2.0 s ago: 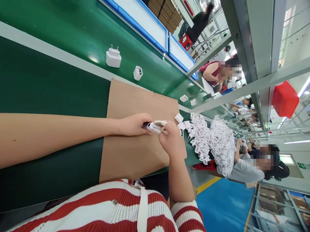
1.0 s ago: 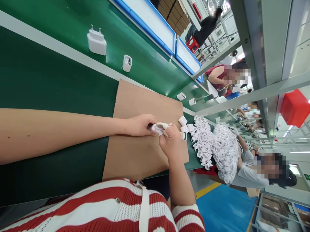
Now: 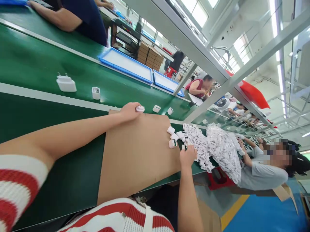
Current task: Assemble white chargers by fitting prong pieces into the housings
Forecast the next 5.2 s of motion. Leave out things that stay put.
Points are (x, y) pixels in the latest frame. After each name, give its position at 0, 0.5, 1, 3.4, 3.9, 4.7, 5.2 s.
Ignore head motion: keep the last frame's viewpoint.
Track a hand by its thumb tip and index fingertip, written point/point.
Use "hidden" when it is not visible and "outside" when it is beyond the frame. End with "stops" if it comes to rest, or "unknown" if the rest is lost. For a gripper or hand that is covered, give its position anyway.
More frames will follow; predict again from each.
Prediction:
white charger housing: (139, 110) (128, 99) (128, 99) (128, 99) (128, 99) hidden hidden
white charger housing: (96, 93) (112, 107) (130, 123) (138, 105) (133, 103) stops
white charger housing: (156, 108) (156, 108) (156, 108) (156, 108) (108, 94) (139, 126) (135, 134)
white charger housing: (170, 111) (170, 111) (170, 111) (170, 111) (170, 111) (147, 127) (153, 146)
white prong piece: (140, 108) (129, 95) (129, 95) (129, 95) (129, 95) hidden hidden
white prong piece: hidden (190, 145) (175, 144) (139, 102) (134, 99) stops
white prong piece: hidden hidden hidden (188, 150) (188, 149) (177, 147) (165, 153)
right hand: (183, 148)/(183, 145) (189, 146)/(189, 146) (175, 147)/(173, 143) (188, 153)/(187, 149) (187, 148)/(189, 149) (173, 150)/(176, 143) (162, 155)/(165, 148)

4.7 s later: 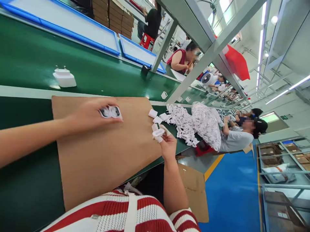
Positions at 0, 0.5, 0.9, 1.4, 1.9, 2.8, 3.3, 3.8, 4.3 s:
white charger housing: (105, 113) (104, 124) (104, 124) (104, 124) (104, 124) (104, 124) (106, 123) (117, 133) (109, 134)
white charger housing: (115, 113) (127, 136) (126, 141) (121, 141) (119, 141) (75, 77) (42, 74) stops
white prong piece: (157, 133) (142, 142) (131, 140) (125, 140) (124, 141) (74, 73) (38, 65) stops
white prong piece: hidden hidden hidden hidden hidden hidden (162, 130) (117, 135) (108, 133)
left hand: (122, 115)/(115, 106) (136, 141)/(131, 131) (136, 146)/(132, 139) (135, 145)/(126, 143) (134, 144)/(124, 143) (88, 79)/(79, 73) (118, 128)/(108, 116) (122, 138)/(122, 132) (120, 137)/(116, 137)
right hand: (155, 135)/(159, 127) (143, 143)/(147, 134) (143, 141)/(139, 134) (142, 142)/(133, 143) (140, 143)/(134, 144) (173, 127)/(170, 123) (163, 129)/(162, 127) (129, 134)/(129, 129) (130, 133)/(122, 134)

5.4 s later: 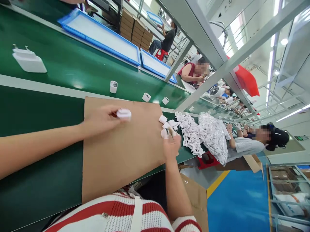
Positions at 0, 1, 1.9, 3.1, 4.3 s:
white charger housing: (124, 115) (59, 70) (59, 70) (59, 70) hidden
white charger housing: (113, 86) (115, 90) (126, 132) (133, 131) (83, 84)
white charger housing: (166, 101) (166, 101) (166, 101) (166, 101) (118, 83)
white prong piece: (125, 113) (55, 61) (55, 61) (55, 61) hidden
white prong piece: hidden (170, 135) (120, 128) (131, 129) (82, 78)
left hand: (127, 117)/(124, 112) (126, 96)/(115, 90) (136, 139)/(128, 138) (138, 134)/(133, 133) (126, 89)/(116, 82)
right hand: (165, 133)/(167, 128) (171, 134)/(171, 131) (144, 136)/(135, 132) (145, 136)/(149, 126) (180, 132)/(182, 134)

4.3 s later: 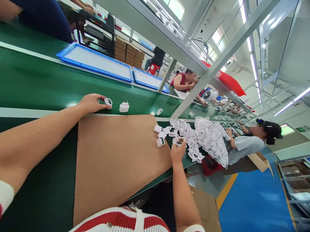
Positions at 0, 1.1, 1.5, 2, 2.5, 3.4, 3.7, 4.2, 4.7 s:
white charger housing: (108, 102) (134, 150) (134, 149) (133, 149) (128, 150) (81, 99) (79, 102) stops
white charger housing: (159, 111) (159, 111) (159, 111) (159, 111) (159, 111) (159, 111) (159, 111) (111, 105) (136, 151)
white prong piece: (176, 141) (131, 149) (134, 145) (136, 146) (128, 148) (78, 95) (78, 99) stops
white prong piece: hidden hidden hidden hidden hidden (174, 146) (174, 147) (170, 149) (145, 152)
left hand: (117, 105)/(108, 100) (135, 155)/(135, 153) (138, 159)/(136, 143) (136, 155)/(138, 146) (135, 153)/(135, 152) (92, 101)/(84, 94) (98, 105)/(84, 91) (115, 103)/(114, 100) (142, 156)/(135, 154)
right hand: (175, 140)/(177, 141) (143, 151)/(137, 146) (140, 145)/(144, 140) (144, 148)/(145, 142) (144, 152)/(132, 148) (179, 150)/(177, 145) (175, 147)/(177, 145) (172, 146)/(172, 145) (152, 152)/(156, 145)

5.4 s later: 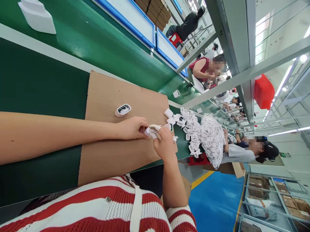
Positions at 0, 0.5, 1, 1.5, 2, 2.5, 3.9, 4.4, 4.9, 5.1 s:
white charger housing: (123, 110) (123, 110) (123, 110) (123, 110) (131, 115) (138, 126) hidden (155, 82) stops
white charger housing: (148, 132) (147, 133) (157, 140) (123, 67) (101, 60) (101, 60) (101, 60) hidden hidden hidden
white charger housing: (176, 93) (176, 93) (176, 93) (176, 93) (176, 93) (176, 93) (176, 93) (176, 93) (174, 111) (180, 144)
white prong piece: (151, 132) (151, 133) (160, 140) (121, 59) (101, 50) (101, 50) (101, 50) hidden hidden hidden
white prong piece: hidden hidden hidden (186, 147) (175, 150) (152, 137) hidden hidden hidden (134, 62)
left hand: (151, 137)/(142, 134) (150, 138)/(142, 134) (153, 136)/(150, 132) (136, 72)/(119, 65) (136, 121)/(137, 115) (141, 133)/(139, 127) unknown
right hand: (158, 138)/(149, 129) (156, 137)/(150, 134) (158, 136)/(165, 127) (177, 142)/(180, 139) (164, 143)/(167, 136) (155, 137)/(150, 130) (177, 131)/(180, 128) (178, 132)/(178, 127) (182, 130)/(182, 127) (182, 132)/(178, 129)

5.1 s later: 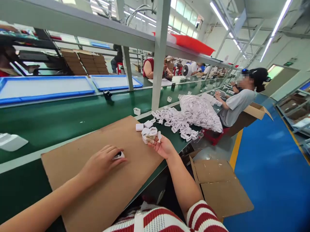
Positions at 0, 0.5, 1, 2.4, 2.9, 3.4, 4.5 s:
white charger housing: (119, 155) (118, 157) (106, 159) (107, 160) (114, 159) (47, 127) outside
white charger housing: (137, 111) (137, 111) (137, 111) (137, 111) (137, 111) (137, 111) (115, 157)
white prong piece: (148, 133) (134, 149) (116, 156) (114, 158) (116, 156) (43, 124) outside
left hand: (128, 157)/(125, 153) (130, 162)/(128, 157) (126, 162)/(125, 160) (124, 162)/(121, 165) (125, 160)/(126, 155) (66, 127)/(48, 126) (118, 160)/(122, 151)
right hand: (154, 133)/(151, 133) (135, 148)/(140, 147) (132, 155)/(127, 159) (129, 157)/(126, 159) (134, 147)/(134, 140) (155, 131)/(156, 130) (155, 132)/(158, 131)

